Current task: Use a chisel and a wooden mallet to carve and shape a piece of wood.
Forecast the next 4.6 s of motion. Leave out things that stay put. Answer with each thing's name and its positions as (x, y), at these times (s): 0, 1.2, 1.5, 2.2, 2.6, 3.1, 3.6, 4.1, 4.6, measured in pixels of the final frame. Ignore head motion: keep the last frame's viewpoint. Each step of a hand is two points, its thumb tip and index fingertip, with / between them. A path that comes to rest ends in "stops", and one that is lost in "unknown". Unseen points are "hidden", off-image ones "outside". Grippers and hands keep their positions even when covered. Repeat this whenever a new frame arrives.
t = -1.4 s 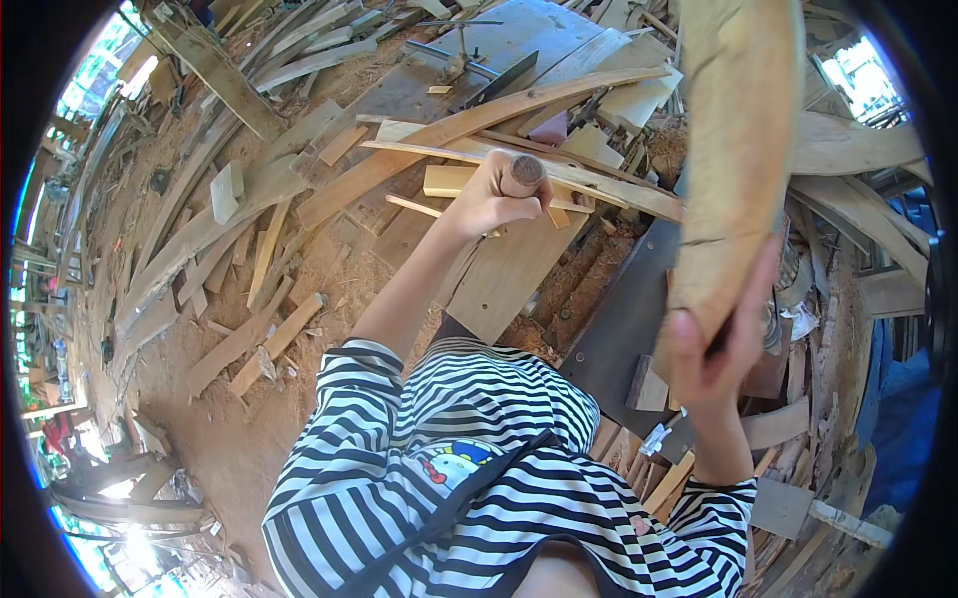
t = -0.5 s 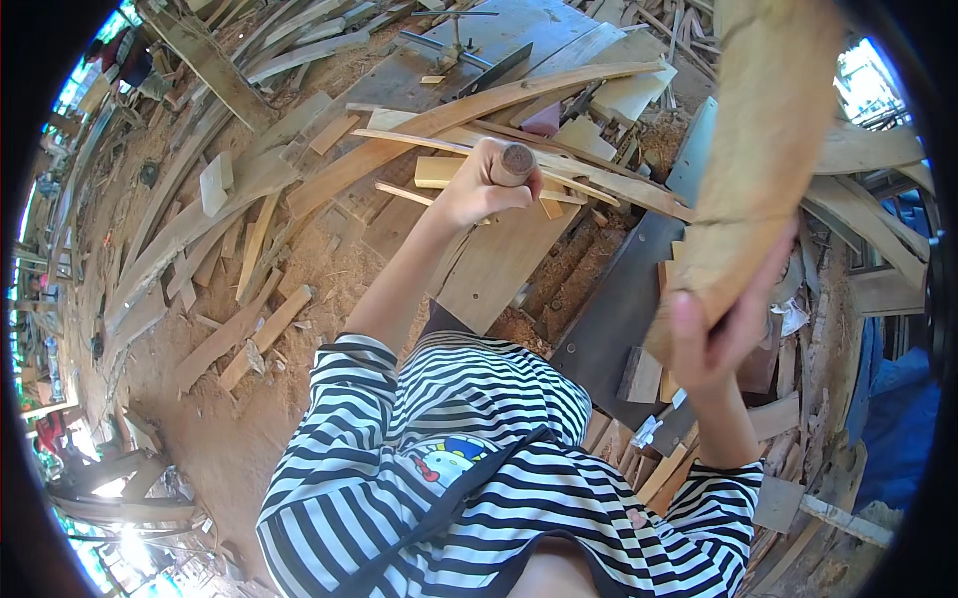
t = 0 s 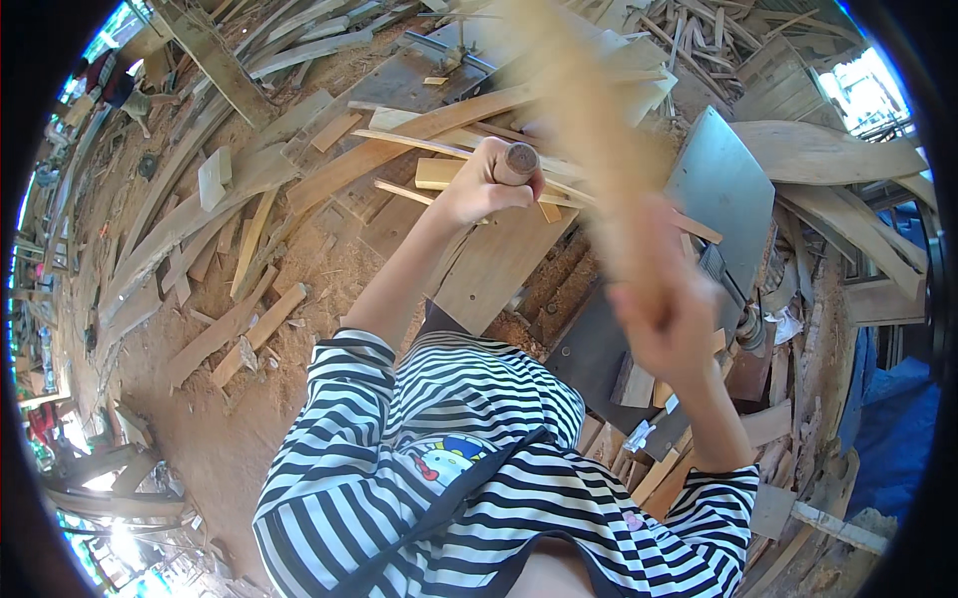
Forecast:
curved wooden block mallet: (587, 138) (516, 147) (637, 128) (507, 131) (501, 150) (497, 137) (522, 87) (639, 108) (673, 111)
wooden-handled chisel: (513, 169) (472, 166) (466, 161) (468, 159) (470, 167) (465, 165) (463, 158) stops
left hand: (537, 199)/(538, 194) (500, 173)/(501, 167) (493, 187)/(493, 186) (498, 177)/(498, 177) (497, 188)/(508, 156) (497, 182)/(500, 151) (489, 176)/(490, 173) stops
right hand: (626, 301)/(651, 214) (590, 287)/(612, 187) (613, 266)/(651, 151) (581, 280)/(591, 174) (573, 283)/(576, 184) (586, 277)/(579, 172) (595, 264)/(619, 142) (630, 245)/(678, 120) (632, 238)/(703, 112)

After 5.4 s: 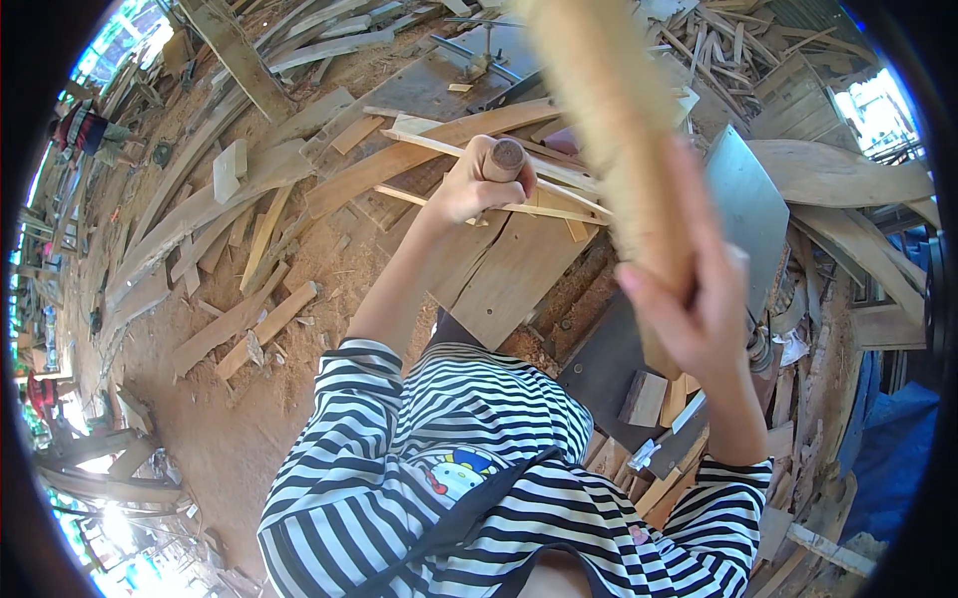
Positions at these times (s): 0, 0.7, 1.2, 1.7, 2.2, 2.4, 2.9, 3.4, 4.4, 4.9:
curved wooden block mallet: (621, 142) (530, 159) (544, 168) (753, 207) (838, 290) (599, 198) (588, 191) (643, 172) (691, 149) (777, 128)
wooden-handled chisel: (501, 164) (498, 170) (502, 172) (520, 210) (567, 233) (560, 232) (559, 220) (555, 211) (544, 210) (544, 212)
left hand: (521, 194)/(522, 193) (545, 196)/(550, 177) (523, 199)/(521, 197) (540, 246)/(539, 241) (578, 265)/(577, 263) (568, 266)/(565, 262) (564, 246)/(569, 242) stops
right hand: (637, 271)/(675, 148) (596, 305)/(597, 206) (610, 305)/(615, 201) (707, 308)/(780, 218) (727, 357)/(769, 287) (647, 344)/(679, 250) (628, 346)/(664, 261) (653, 343)/(690, 250) (680, 358)/(730, 272) (722, 330)/(780, 245)

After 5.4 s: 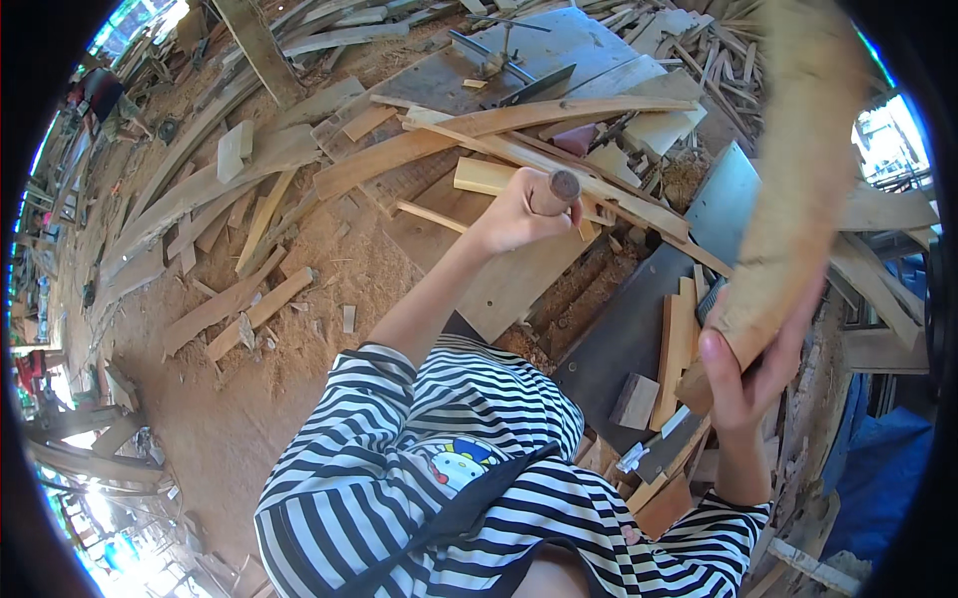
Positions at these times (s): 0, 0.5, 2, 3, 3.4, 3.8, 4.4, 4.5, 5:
curved wooden block mallet: (798, 194) (806, 211) (601, 208) (590, 180) (575, 195) (678, 285) (635, 344) (633, 345) (635, 331)
wooden-handled chisel: (552, 194) (555, 199) (536, 207) (529, 197) (519, 195) (509, 194) (473, 227) (466, 212) (477, 215)
left hand: (568, 225)/(573, 222) (566, 233)/(571, 229) (564, 221)/(572, 209) (554, 221)/(564, 211) (558, 216)/(564, 193) (536, 219)/(537, 215) (456, 195)/(461, 193) (449, 184)/(452, 183) (475, 199)/(480, 196)
right hand: (701, 333)/(768, 245) (674, 335)/(745, 239) (644, 336)/(663, 244) (618, 327)/(642, 220) (605, 329)/(622, 223) (639, 353)/(697, 306) (606, 375)/(646, 351) (606, 374)/(647, 351) (604, 372)/(640, 343)

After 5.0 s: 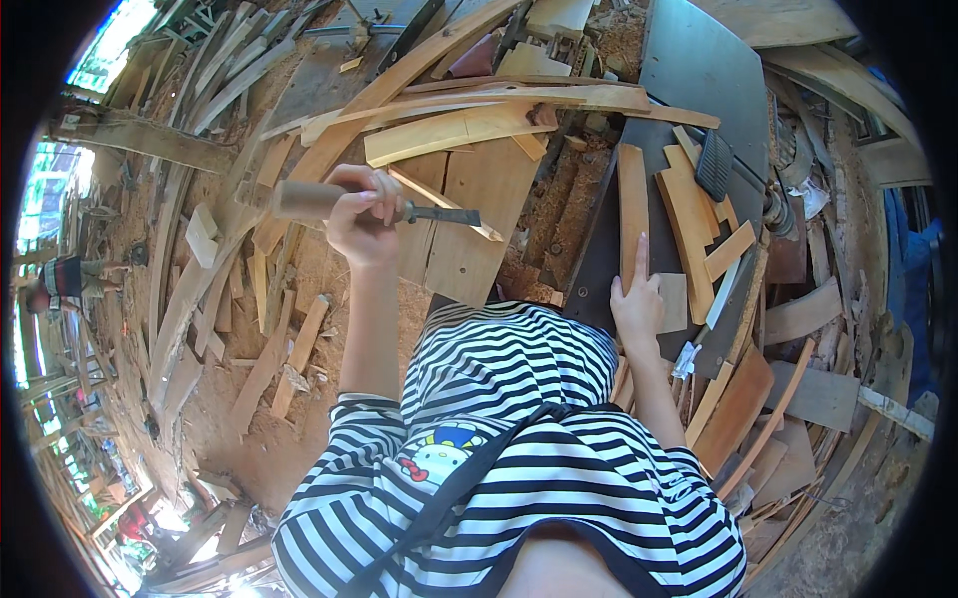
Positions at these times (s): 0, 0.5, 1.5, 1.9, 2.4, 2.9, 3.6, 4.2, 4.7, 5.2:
curved wooden block mallet: (633, 227) (641, 250) stops
wooden-handled chisel: (377, 209) (530, 277) (637, 232) (604, 189) (564, 184) (592, 183) (571, 165) (566, 160) (595, 215) (584, 197)
thin wooden stick: (442, 200) (442, 200) (443, 234) (455, 233) (456, 243) (458, 243) (453, 240) (453, 239) (458, 252) (454, 250)
left hand: (366, 196)/(371, 189) (558, 265)/(561, 229) (469, 238)/(463, 219) (483, 236)/(481, 223) (481, 238)/(477, 227) (484, 235)/(483, 225) (490, 224)/(487, 219) (490, 224)/(486, 221) (496, 249)/(496, 236) (490, 244)/(500, 225)
right hand: (620, 281)/(645, 237) (512, 273)/(524, 219) (602, 206)/(611, 219) (559, 169)/(570, 182) (522, 166)/(534, 176) (566, 150)/(574, 163) (540, 138)/(553, 155) (536, 137)/(548, 153) (590, 205)/(601, 204) (577, 182)/(588, 185)

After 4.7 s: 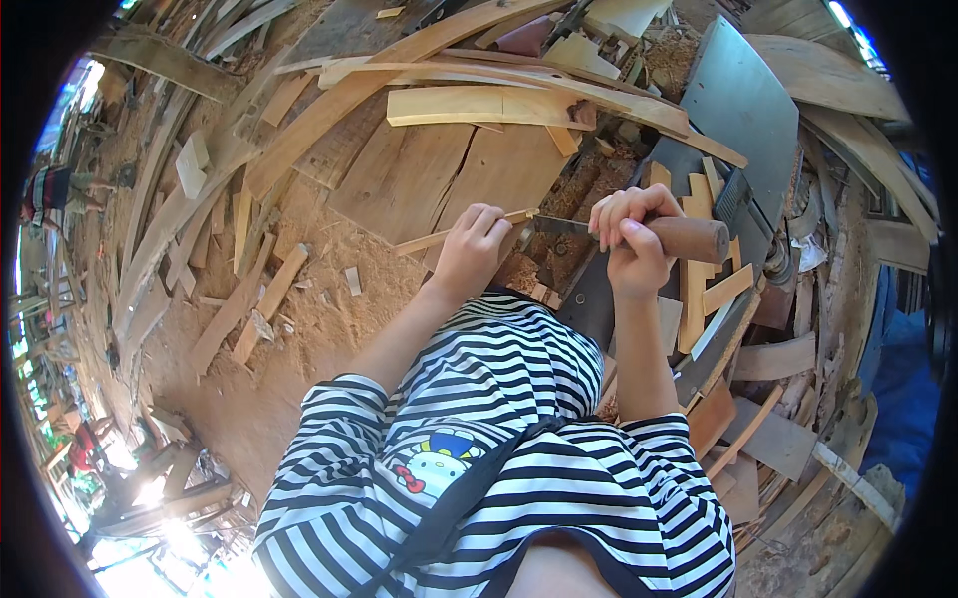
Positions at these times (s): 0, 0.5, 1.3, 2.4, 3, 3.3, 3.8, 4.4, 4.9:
wooden-handled chisel: (629, 233) (623, 213) (590, 147) (557, 128) (549, 140) (548, 155) (539, 154) (524, 147) (545, 174)
thin wooden stick: (464, 232) (461, 230) (458, 224) (434, 207) (434, 207) (505, 192) (487, 205) (492, 197) (500, 198)
left hand: (504, 237)/(508, 224) (500, 231)/(515, 214) (503, 207)/(509, 193) (633, 138)/(608, 137) (612, 131)/(596, 152) (605, 133)/(589, 154) (596, 133)/(574, 150) (586, 146)/(568, 164) (594, 181)/(577, 191)
right hand: (626, 223)/(636, 224) (620, 196)/(629, 202) (577, 117)/(579, 128) (546, 185)/(567, 129) (583, 254)/(606, 234) (522, 220)/(529, 212) (526, 205)/(528, 201) (528, 198)/(527, 203) (527, 197)/(527, 209)

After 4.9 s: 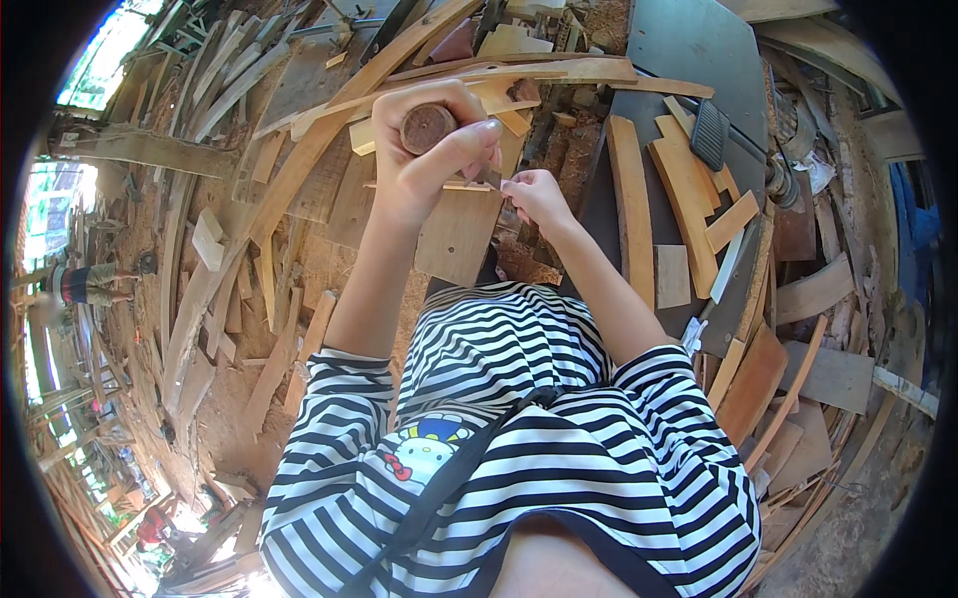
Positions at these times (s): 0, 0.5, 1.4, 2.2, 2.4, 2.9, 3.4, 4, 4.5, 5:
curved wooden block mallet: (632, 211) (632, 211) (632, 211) (632, 211) (632, 211) (631, 202) (659, 127) (497, 52) (290, 173) (354, 72)
wooden-handled chisel: (445, 142) (437, 159) (441, 157) (437, 157) (439, 157) (441, 152) (457, 136) (463, 126) (447, 150) (468, 125)
thin wooden stick: (449, 185) (492, 186) (380, 187) stops
left hand: (489, 132)/(481, 147) (482, 155)/(472, 168) (492, 157)/(478, 170) (481, 148)/(474, 162) (483, 149)/(477, 161) (486, 142)/(477, 156) (516, 128)/(501, 145) (509, 145)/(508, 125) (493, 114)/(489, 118) (508, 141)/(509, 107)
right hand: (501, 186)/(505, 197) (506, 181)/(513, 196) (607, 197)/(596, 213) (667, 226)/(632, 218) (670, 228)/(635, 220) (629, 232)/(658, 216) (663, 181)/(691, 158) (636, 215)/(629, 47) (637, 231)/(616, 113) (640, 217)/(622, 84)

